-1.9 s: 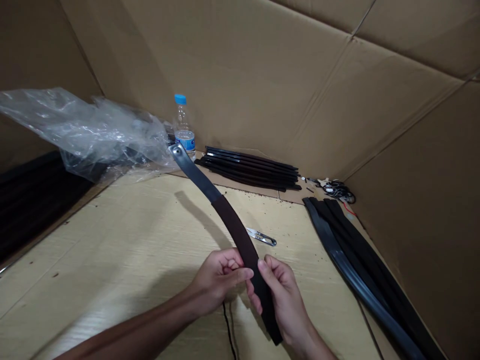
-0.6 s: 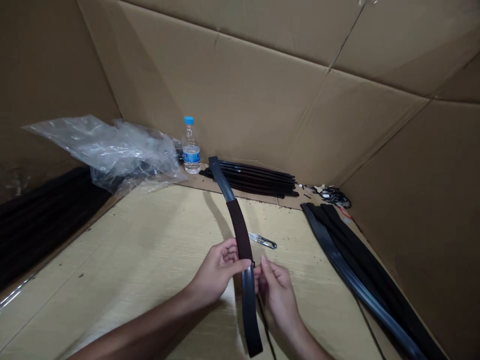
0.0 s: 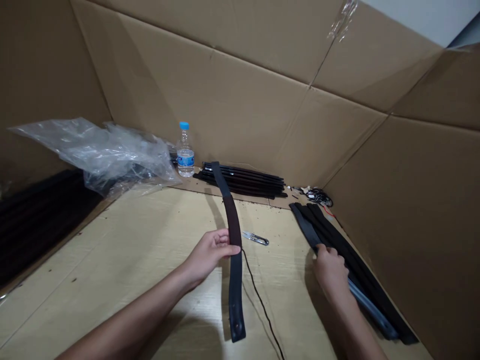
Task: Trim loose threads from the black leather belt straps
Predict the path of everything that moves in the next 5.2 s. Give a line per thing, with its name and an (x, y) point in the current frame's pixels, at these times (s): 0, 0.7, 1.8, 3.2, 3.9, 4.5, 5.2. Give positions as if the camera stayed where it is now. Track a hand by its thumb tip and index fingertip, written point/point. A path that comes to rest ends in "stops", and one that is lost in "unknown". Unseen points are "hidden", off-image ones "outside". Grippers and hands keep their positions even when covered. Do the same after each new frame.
black strap with dark brown sleeve: (235, 232) (235, 235) (241, 246) (239, 249) (241, 251) stops
plain black strap: (329, 258) (319, 276) (296, 273) (289, 294) stops
metal thread snips: (257, 238) (257, 238) (257, 238) (274, 266) (253, 281) stops
left hand: (243, 250)/(246, 240) (242, 255)/(243, 247) (249, 264)/(248, 258) (248, 266)/(246, 261) (248, 263)/(245, 261) (249, 264)/(247, 261) (250, 264)/(250, 259)
right hand: (316, 256)/(312, 247) (317, 278)/(313, 276) (290, 265)/(293, 266) (265, 267)/(265, 274) (251, 277)/(243, 290) (250, 270)/(241, 278) (251, 270)/(243, 284)

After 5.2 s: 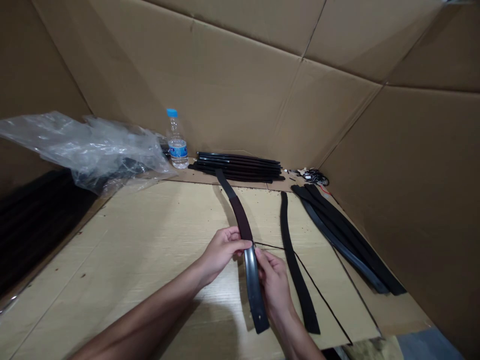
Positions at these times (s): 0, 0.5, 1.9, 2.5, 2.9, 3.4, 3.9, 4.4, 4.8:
black strap with dark brown sleeve: (245, 233) (244, 231) (242, 229) (240, 231) (229, 241) (225, 241) (219, 239) stops
metal thread snips: (257, 255) (257, 255) (275, 233) (278, 228) (264, 230) (259, 228) (263, 222) (252, 233) (251, 235)
left hand: (254, 244)/(253, 239) (252, 242)/(251, 238) (255, 239)/(249, 226) (255, 256)/(257, 240) (250, 258)/(247, 245) (248, 253)/(245, 246) (244, 246)/(242, 240) stops
right hand: (255, 248)/(249, 261) (255, 248)/(248, 259) (254, 233)/(267, 241) (259, 233)/(273, 237) (248, 240)/(261, 241) (244, 239)/(257, 239) (261, 227)/(260, 229) (260, 242)/(250, 229) (257, 243)/(247, 230)

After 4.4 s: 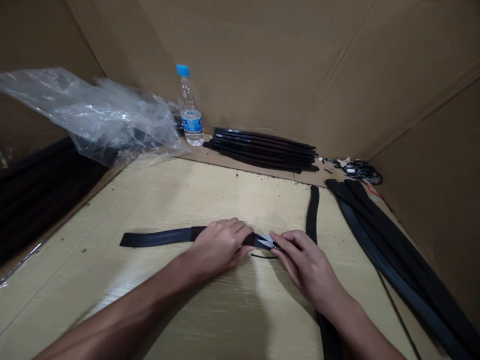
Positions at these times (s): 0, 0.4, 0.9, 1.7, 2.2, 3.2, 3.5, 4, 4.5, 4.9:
right hand: (279, 251)/(267, 233) (274, 251)/(263, 234) (275, 251)/(265, 236) (272, 251)/(262, 237) (267, 249)/(257, 237) (272, 249)/(261, 237) (270, 250)/(259, 238) (267, 250)/(257, 239) (271, 251)/(259, 240) (266, 250)/(256, 240)

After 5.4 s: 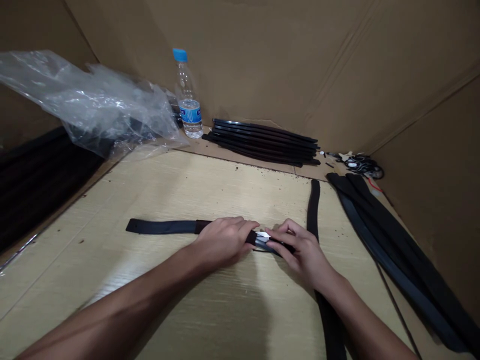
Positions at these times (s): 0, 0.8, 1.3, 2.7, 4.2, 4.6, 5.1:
left hand: (251, 245)/(256, 227) (250, 247)/(257, 229) (252, 245)/(255, 226) (252, 248)/(259, 232) (252, 254)/(260, 236) stops
right hand: (272, 243)/(260, 231) (266, 247)/(258, 234) (272, 245)/(261, 235) (266, 248)/(255, 240) (268, 253)/(256, 241) stops

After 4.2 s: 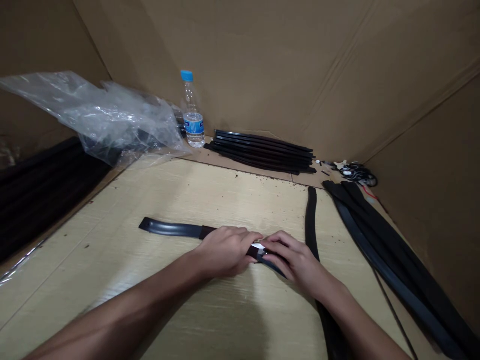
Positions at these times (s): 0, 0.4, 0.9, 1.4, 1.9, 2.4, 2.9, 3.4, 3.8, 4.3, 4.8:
black strap with dark brown sleeve: (231, 241) (231, 242) (231, 243) (229, 240) (227, 237) (225, 237) (243, 228) (249, 219) (250, 221) (253, 223) (266, 222)
metal thread snips: (265, 250) (265, 249) (266, 250) (265, 250) (273, 239) (280, 229) hidden hidden hidden hidden hidden
left hand: (252, 259)/(259, 242) (253, 260)/(258, 242) (252, 261)/(259, 241) (251, 257)/(257, 239) (254, 254)/(257, 236) (254, 252)/(253, 244) (243, 230)/(260, 215) (235, 218)/(239, 218) (240, 221)/(235, 222) (244, 223)/(242, 222) (264, 224)/(274, 222)
right hand: (267, 258)/(255, 246) (269, 257)/(257, 246) (269, 258)/(257, 248) (269, 257)/(257, 249) (279, 245)/(269, 239) (278, 237)/(272, 226) (278, 244)/(269, 232) (285, 235)/(279, 223) (286, 233)/(283, 230) (286, 232)/(282, 231) (296, 235)/(293, 231)

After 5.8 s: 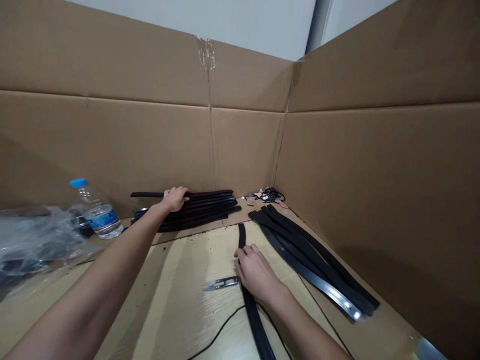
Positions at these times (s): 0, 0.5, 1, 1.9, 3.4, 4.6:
plain black strap: (247, 290) (247, 290) (253, 318) (204, 348) (221, 253) (207, 340)
thin black cord: (241, 307) (241, 307) (271, 302) (230, 359) (207, 354) (193, 330)
left hand: (191, 198)/(190, 193) (211, 222)/(212, 224) (208, 344)/(219, 344) (150, 303)/(151, 306) (145, 248)/(136, 255) unknown
right hand: (238, 263)/(234, 263) (241, 262)/(244, 260) (234, 279)/(235, 270) (222, 293)/(213, 299) (214, 270)/(212, 258) outside

